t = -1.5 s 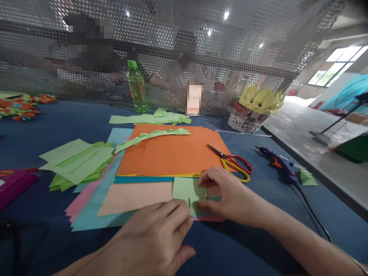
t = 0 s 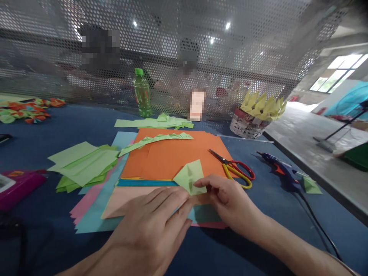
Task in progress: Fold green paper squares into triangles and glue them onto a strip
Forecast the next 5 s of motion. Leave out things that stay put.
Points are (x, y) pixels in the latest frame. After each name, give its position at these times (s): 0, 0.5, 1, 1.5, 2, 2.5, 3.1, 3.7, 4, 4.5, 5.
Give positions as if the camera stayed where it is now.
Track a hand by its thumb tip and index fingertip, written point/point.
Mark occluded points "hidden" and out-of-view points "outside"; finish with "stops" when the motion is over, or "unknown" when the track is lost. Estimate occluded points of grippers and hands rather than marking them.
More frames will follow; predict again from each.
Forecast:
light green folded paper square: (191, 179) (192, 186) (194, 195) stops
left hand: (185, 214)/(195, 203) (186, 215)/(189, 205) (194, 220)/(194, 208) (188, 213)/(193, 205) (193, 221)/(196, 212) (189, 215)/(197, 209) (191, 222)/(197, 214) (194, 223)/(197, 213) (193, 221)/(197, 214) (191, 221)/(196, 212) (190, 219)/(198, 208)
right hand: (214, 196)/(195, 188) (206, 197)/(192, 185) (206, 208)/(203, 213) (202, 198)/(207, 203) (204, 197)/(207, 203) (205, 197)/(208, 203) (204, 197)/(207, 202) (205, 197)/(207, 202) (207, 200)/(210, 196) (214, 201)/(212, 194) (200, 201)/(206, 202)

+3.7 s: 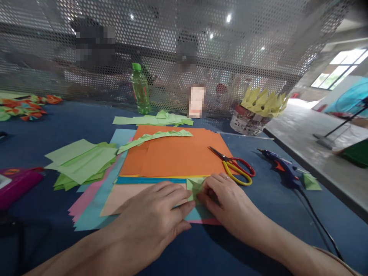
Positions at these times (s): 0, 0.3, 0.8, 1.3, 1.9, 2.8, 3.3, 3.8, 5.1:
light green folded paper square: (194, 191) (195, 191) (197, 192) (195, 191) (195, 192) (195, 191) (195, 191) (196, 191) (202, 192)
right hand: (205, 194)/(206, 199) (207, 197)/(209, 193) (214, 198)/(212, 191) (200, 198)/(206, 199) (205, 193)/(207, 198) (206, 193)/(207, 197) (207, 195)/(207, 198) (209, 199)/(209, 194) (223, 185)/(213, 184)

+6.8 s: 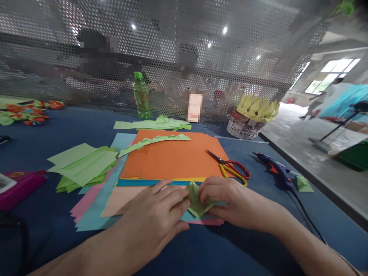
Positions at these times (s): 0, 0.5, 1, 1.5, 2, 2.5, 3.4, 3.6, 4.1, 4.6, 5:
left hand: (192, 221)/(194, 206) (194, 229)/(196, 215) (195, 236)/(200, 221) (195, 237)/(199, 220) (195, 237)/(198, 222) (198, 233)/(204, 212) (195, 257)/(202, 219) (195, 255)/(202, 218) (195, 255)/(202, 218) (198, 252)/(202, 219) (198, 249)/(202, 220)
right hand: (209, 209)/(204, 211) (207, 211)/(206, 211) (205, 207)/(206, 208) (200, 204)/(204, 203) (202, 202)/(208, 203) (202, 201)/(208, 203) (204, 202)/(208, 192) (203, 202)/(209, 190) (206, 205)/(208, 191) (206, 199)/(209, 198) (207, 194)/(210, 197)

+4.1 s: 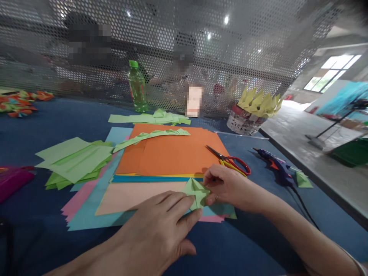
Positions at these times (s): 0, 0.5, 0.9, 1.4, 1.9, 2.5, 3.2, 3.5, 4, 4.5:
right hand: (205, 202)/(208, 187) (206, 195)/(209, 194) (207, 190)/(210, 193) (206, 190)/(210, 188) (203, 195)/(208, 186) (208, 193)/(208, 186) (209, 192)/(205, 189) (202, 188)/(202, 188) (205, 191)/(200, 193) (203, 193)/(198, 194)

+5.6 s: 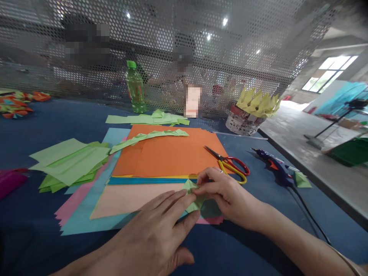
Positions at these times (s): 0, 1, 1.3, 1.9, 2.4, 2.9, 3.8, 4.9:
light green folded paper square: (194, 196) (197, 197) (195, 196) (197, 194) (190, 203) (186, 201) (189, 208) (189, 195)
left hand: (196, 256)/(200, 214) (198, 274)/(197, 213) (197, 271)/(197, 212) (198, 261)/(198, 213) (178, 205)/(187, 190) (181, 202)/(187, 192) (186, 205)/(187, 189) (181, 198)/(187, 194)
right hand: (215, 192)/(192, 197) (212, 189)/(189, 188) (213, 188)/(202, 200) (213, 182)/(205, 188) (202, 199)/(202, 195) (196, 203)/(196, 203) (201, 194)/(199, 192) (198, 204)/(195, 208)

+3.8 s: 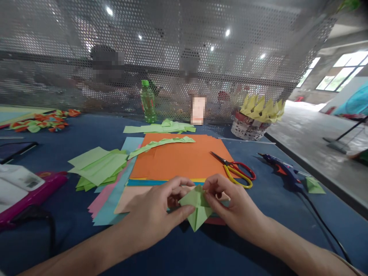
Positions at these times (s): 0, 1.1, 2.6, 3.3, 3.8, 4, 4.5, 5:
light green folded paper square: (197, 207) (197, 196) (199, 198) (200, 200) stops
left hand: (193, 204)/(195, 190) (189, 198)/(195, 194) (195, 227)/(204, 214) (196, 230)/(197, 220) (196, 230)/(197, 216) (197, 232)/(200, 213) (200, 243)/(197, 221) (205, 242)/(198, 219)
right hand: (208, 195)/(205, 193) (205, 205)/(202, 208) (211, 210)/(206, 213) (210, 215)/(207, 221) (211, 215)/(209, 224) (210, 214)/(209, 225) (217, 213)/(208, 223) (227, 212)/(214, 225)

